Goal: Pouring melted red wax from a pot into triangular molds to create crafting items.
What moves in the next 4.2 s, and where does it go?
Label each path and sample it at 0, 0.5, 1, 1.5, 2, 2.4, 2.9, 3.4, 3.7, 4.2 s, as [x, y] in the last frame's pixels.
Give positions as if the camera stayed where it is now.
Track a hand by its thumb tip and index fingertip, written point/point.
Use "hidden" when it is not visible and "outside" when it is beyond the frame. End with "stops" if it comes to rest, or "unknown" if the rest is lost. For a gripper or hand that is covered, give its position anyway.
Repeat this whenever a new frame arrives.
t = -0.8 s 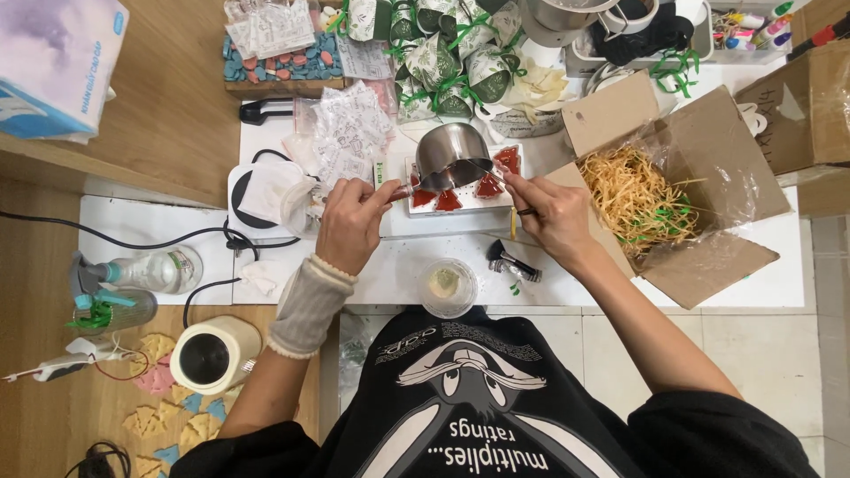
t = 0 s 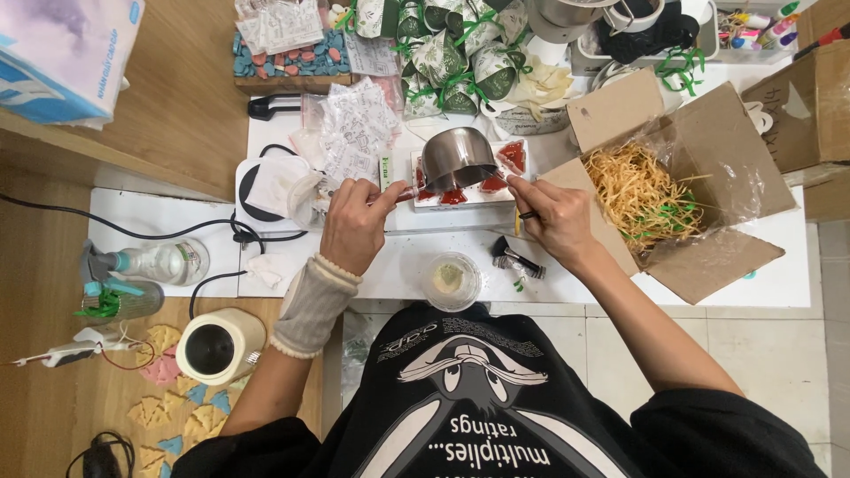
small steel melting pot: [458, 158] [480, 135] [494, 132] [498, 148] [506, 145] [500, 147] [497, 149] [341, 236] [180, 382] [234, 235]
thin metal tool with black handle: [515, 194] [543, 174] [552, 168] [548, 196] [557, 195] [553, 193] [557, 191] [466, 216] [358, 285] [323, 264]
left hand: [382, 206]/[401, 183] [407, 175]/[418, 150] [422, 174]/[435, 150] [418, 193]/[440, 169] [417, 192]/[446, 166] [420, 194]/[443, 169] [423, 203]/[443, 177] [315, 320]/[308, 296] [198, 465]/[188, 445] [230, 302]/[229, 285]
right hand: [518, 193]/[510, 177] [543, 172]/[537, 160] [557, 172]/[553, 163] [554, 190]/[549, 177] [561, 189]/[556, 176] [560, 192]/[555, 177] [557, 189]/[552, 177] [430, 208]/[421, 183] [337, 294]/[331, 283] [315, 284]/[319, 263]

